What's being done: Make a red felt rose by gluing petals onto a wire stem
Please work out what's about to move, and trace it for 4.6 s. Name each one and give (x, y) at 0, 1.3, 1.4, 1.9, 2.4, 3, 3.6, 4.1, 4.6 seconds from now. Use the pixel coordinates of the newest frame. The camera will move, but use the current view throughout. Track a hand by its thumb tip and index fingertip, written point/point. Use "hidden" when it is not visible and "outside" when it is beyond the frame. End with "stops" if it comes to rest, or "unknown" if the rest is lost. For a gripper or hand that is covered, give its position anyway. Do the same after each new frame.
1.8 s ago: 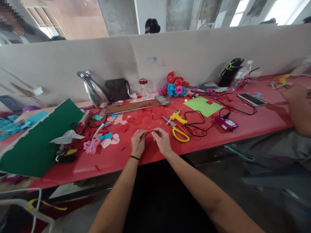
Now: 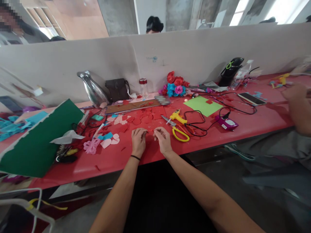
left hand: (145, 131)/(148, 133) (143, 133)/(145, 135) (142, 132)/(145, 135) (149, 134)/(149, 134) (146, 134)/(148, 134) (145, 133)/(146, 133) (146, 135)/(146, 134) stops
right hand: (155, 131)/(155, 133) (154, 132)/(153, 134) (154, 132)/(153, 134) (152, 133)/(151, 131) (148, 137)/(150, 133) (147, 136)/(147, 136) (147, 137)/(144, 137) stops

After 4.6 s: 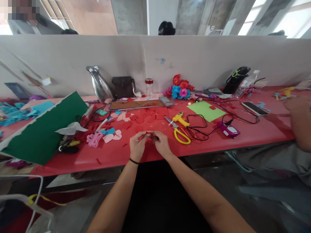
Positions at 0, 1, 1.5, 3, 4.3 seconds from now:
wire stem with red rose bud: (149, 134) (150, 134) (139, 128) (132, 129) (128, 113)
left hand: (149, 135)/(149, 133) (148, 135)/(149, 134) (142, 130)/(143, 130) (132, 129)/(135, 130) (131, 114)/(132, 116)
right hand: (151, 135)/(147, 135) (150, 136)/(147, 135) (151, 135)/(149, 134) (150, 136)/(149, 137) (144, 117)/(144, 115)

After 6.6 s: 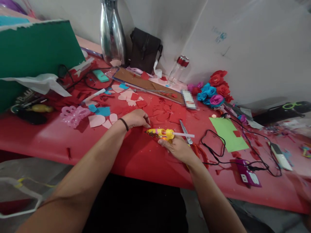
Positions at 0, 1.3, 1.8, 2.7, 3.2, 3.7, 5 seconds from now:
wire stem with red rose bud: (148, 120) (147, 119) (147, 118) (156, 107) (162, 103) (167, 107) (166, 109)
yellow hot glue gun: (164, 134) (168, 135) (167, 146) (195, 135) stops
red felt petal: (145, 130) (146, 129) (150, 125) (157, 117) (175, 110) (175, 110) (172, 110)
left hand: (150, 128)/(149, 128) (146, 129)/(147, 127) (145, 128)/(146, 125) (159, 118)/(156, 115) (164, 107)/(161, 115) (167, 112)/(164, 120) (167, 114)/(161, 119)
right hand: (159, 139)/(157, 140) (162, 140)/(159, 137) (165, 149)/(172, 150) (162, 116)/(158, 118) (181, 105)/(176, 106) (181, 105)/(174, 106) (177, 108)/(172, 108)

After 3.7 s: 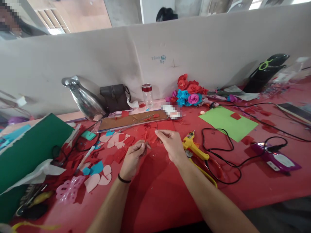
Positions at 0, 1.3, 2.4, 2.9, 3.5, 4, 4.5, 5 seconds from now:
wire stem with red rose bud: (145, 138) (146, 140) (147, 146) (148, 144) (148, 143) (144, 138) (142, 138) (142, 140)
red felt petal: (153, 137) (151, 139) (150, 143) (151, 142) (151, 140) (146, 135) (142, 134) (142, 136)
left hand: (146, 144)/(149, 151) (148, 145)/(145, 152) (147, 145)/(147, 144) (148, 146)/(148, 145) (148, 146)/(149, 145) (142, 141)/(141, 141) stops
right hand: (155, 131)/(152, 133) (153, 135)/(151, 136) (151, 139)/(149, 140) (151, 139)/(149, 140) (151, 139)/(149, 140) (152, 135)/(152, 137) (141, 150)/(140, 150) (141, 151)/(138, 152)

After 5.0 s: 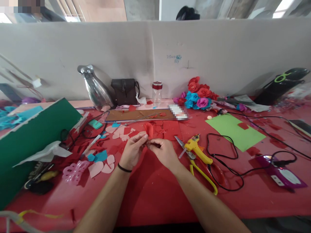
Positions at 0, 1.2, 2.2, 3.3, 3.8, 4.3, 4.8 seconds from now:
wire stem with red rose bud: (149, 135) (146, 135) (147, 134) (145, 141) (148, 141) (149, 141) (149, 137)
red felt petal: (150, 131) (146, 131) (147, 131) (144, 140) (147, 139) (149, 140) (149, 135)
left hand: (148, 137)/(147, 137) (148, 139)/(149, 138) (148, 139)/(146, 141) (150, 146)/(144, 145) (153, 146)/(145, 144) (153, 146)/(148, 145) (150, 144)/(148, 139)
right hand: (147, 145)/(143, 146) (147, 146)/(143, 145) (146, 148)/(143, 148) (149, 147)/(147, 152) (149, 146)/(147, 152) (150, 146)/(147, 150) (148, 146)/(144, 149)

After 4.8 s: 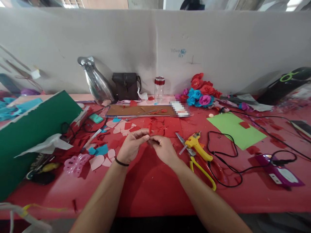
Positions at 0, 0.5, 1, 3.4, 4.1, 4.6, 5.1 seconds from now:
wire stem with red rose bud: (150, 133) (149, 134) (150, 135) (157, 127) (159, 126) (158, 127) (157, 128)
red felt petal: (150, 131) (149, 133) (150, 134) (157, 124) (159, 123) (158, 124) (157, 125)
red felt petal: hidden hidden hidden (136, 129) (146, 129) (146, 130) (142, 128)
left hand: (152, 139)/(149, 134) (152, 139)/(149, 137) (152, 140)/(148, 138) (131, 132)/(131, 134) (143, 133)/(140, 134) (143, 134)/(141, 135) (139, 132)/(139, 127)
right hand: (149, 141)/(145, 144) (149, 142)/(144, 145) (149, 142)/(144, 145) (155, 136)/(152, 136) (151, 134)/(153, 133) (150, 135)/(153, 138) (151, 134)/(155, 137)

